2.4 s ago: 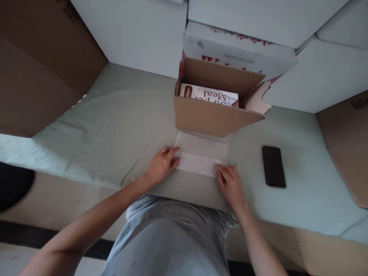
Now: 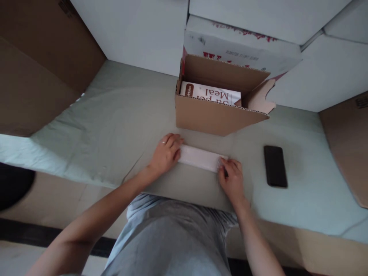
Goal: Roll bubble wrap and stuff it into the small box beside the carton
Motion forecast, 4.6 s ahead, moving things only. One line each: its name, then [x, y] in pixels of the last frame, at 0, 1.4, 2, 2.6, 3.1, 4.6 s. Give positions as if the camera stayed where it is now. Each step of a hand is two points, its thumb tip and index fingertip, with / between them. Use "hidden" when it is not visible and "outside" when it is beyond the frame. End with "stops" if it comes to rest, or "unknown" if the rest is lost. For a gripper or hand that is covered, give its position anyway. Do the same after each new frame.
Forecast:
bubble wrap sheet: [200, 159] [202, 168] [203, 161] [203, 161] [207, 163] [209, 175]
left hand: [179, 150]/[184, 142] [192, 193]/[199, 180] [201, 168]/[196, 176] [190, 175]/[201, 167] [203, 169]/[200, 167] [206, 192]/[203, 162]
right hand: [221, 168]/[218, 158] [207, 195]/[203, 184] [205, 184]/[201, 169] [204, 182]/[203, 168] [212, 175]/[218, 161] [216, 180]/[217, 168]

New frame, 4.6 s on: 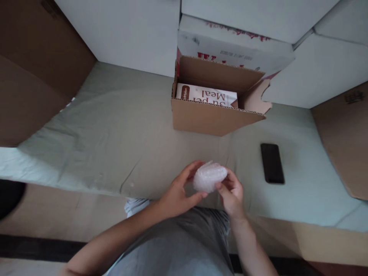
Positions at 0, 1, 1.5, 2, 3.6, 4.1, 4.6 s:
bubble wrap sheet: [209, 177] [271, 154] [261, 97] [250, 118] [270, 136] [239, 135] [250, 125]
small open brown cardboard box: [214, 100] [214, 100] [214, 100] [218, 114] [228, 139] [199, 136] [212, 124]
white Su-per Meal carton: [207, 96] [207, 96] [208, 99] [206, 114] [218, 134] [192, 131] [205, 121]
left hand: [207, 194]/[202, 165] [204, 178]/[217, 154] [225, 123]/[218, 110] [209, 133]/[210, 130] [164, 145]/[160, 117] unknown
right hand: [217, 182]/[216, 169] [281, 158]/[281, 141] [267, 94]/[270, 82] [255, 122]/[248, 108] [279, 143]/[270, 155] [265, 141]/[262, 154] [264, 129]/[268, 144]

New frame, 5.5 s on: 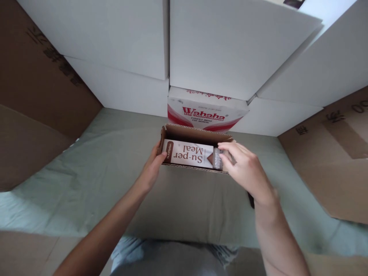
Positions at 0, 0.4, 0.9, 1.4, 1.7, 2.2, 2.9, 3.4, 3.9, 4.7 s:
bubble wrap sheet: [217, 158] [217, 157] [218, 152] [268, 174] [239, 195] [186, 212] [191, 220] [184, 206] [182, 200] [182, 201]
white Su-per Meal carton: [188, 154] [190, 145] stops
left hand: [164, 152]/[163, 140] [165, 150]/[164, 139] [165, 147]/[165, 138] [159, 148]/[162, 139] [174, 193]/[177, 187] [186, 204]/[185, 202] [181, 206]/[178, 209] [168, 197]/[166, 194] [171, 206]/[178, 194] [176, 197]/[179, 180]
right hand: [225, 155]/[219, 150] [222, 156]/[215, 153] [228, 150]/[220, 148] [292, 179]/[306, 183] [235, 206]/[230, 198] unknown

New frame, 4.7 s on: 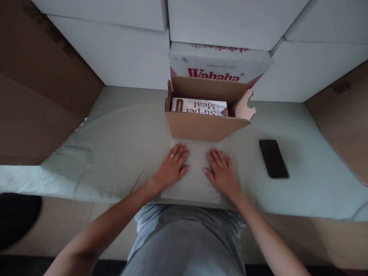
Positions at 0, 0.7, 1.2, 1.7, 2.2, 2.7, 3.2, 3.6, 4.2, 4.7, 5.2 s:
bubble wrap sheet: [194, 172] [196, 168] [196, 165] [196, 165] [197, 163] [197, 165] [199, 165] [198, 165] [196, 168] [196, 165] [199, 167]
left hand: [188, 168]/[189, 153] [174, 188]/[181, 180] [174, 175]/[174, 168] [173, 173]/[175, 166] [183, 186]/[188, 174] [180, 178]/[185, 170] [176, 166]/[176, 162] [177, 169]/[174, 165] [175, 168]/[171, 176] [182, 169]/[180, 157] [196, 182]/[198, 164]
right hand: [205, 169]/[207, 154] [220, 196]/[214, 186] [223, 180]/[225, 168] [220, 175]/[217, 164] [219, 173]/[215, 169] [221, 182]/[216, 174] [224, 171]/[226, 163] [224, 170]/[226, 158] [221, 167]/[218, 159] [221, 167]/[218, 160] [217, 179]/[218, 164]

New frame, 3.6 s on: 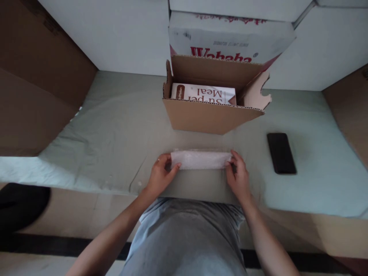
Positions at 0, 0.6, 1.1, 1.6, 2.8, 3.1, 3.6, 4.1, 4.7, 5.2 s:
bubble wrap sheet: [201, 159] [198, 162] [198, 159] [202, 161] [190, 167] [187, 161] [187, 161] [189, 169] [187, 162] [185, 161]
left hand: [178, 163]/[174, 159] [176, 162]/[172, 170] [184, 163]/[181, 150] [198, 176]/[200, 158] [193, 178]/[199, 165] [189, 169]/[198, 158] [182, 168]/[194, 151] [183, 168]/[188, 167] [182, 166]/[184, 156] [182, 160]/[182, 152]
right hand: [228, 164]/[231, 152] [225, 161]/[222, 153] [225, 161]/[222, 154] [220, 174]/[221, 158] [204, 186]/[194, 180] [198, 171]/[196, 160] [200, 175]/[195, 166] [202, 177]/[192, 172] [194, 162]/[191, 151] [189, 168]/[184, 157]

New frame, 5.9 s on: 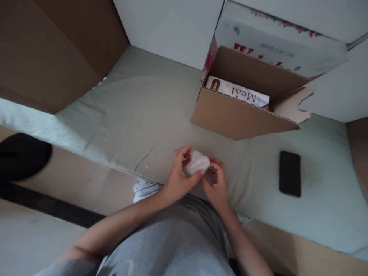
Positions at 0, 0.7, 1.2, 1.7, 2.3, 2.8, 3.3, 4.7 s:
bubble wrap sheet: [198, 163] [237, 178] [310, 97] [282, 135] [275, 140] [275, 140] [278, 151] [285, 133]
small open brown cardboard box: [243, 96] [243, 96] [243, 96] [250, 121] [246, 125] [238, 131] [242, 138] [245, 117]
white Su-per Meal carton: [237, 92] [237, 92] [237, 104] [234, 120] [233, 123] [250, 115] [237, 128] [234, 119]
left hand: [202, 171]/[192, 147] [219, 186]/[240, 153] [230, 116]/[230, 120] [225, 139]/[227, 137] [224, 140]/[226, 140] [211, 131]/[209, 89] [189, 138]/[186, 110] [209, 113]/[202, 93]
right hand: [201, 174]/[207, 164] [244, 183]/[246, 164] [309, 107]/[342, 82] [282, 133]/[284, 130] [306, 135]/[312, 126] [291, 148]/[287, 150] [311, 167]/[304, 184] [327, 130]/[336, 110]

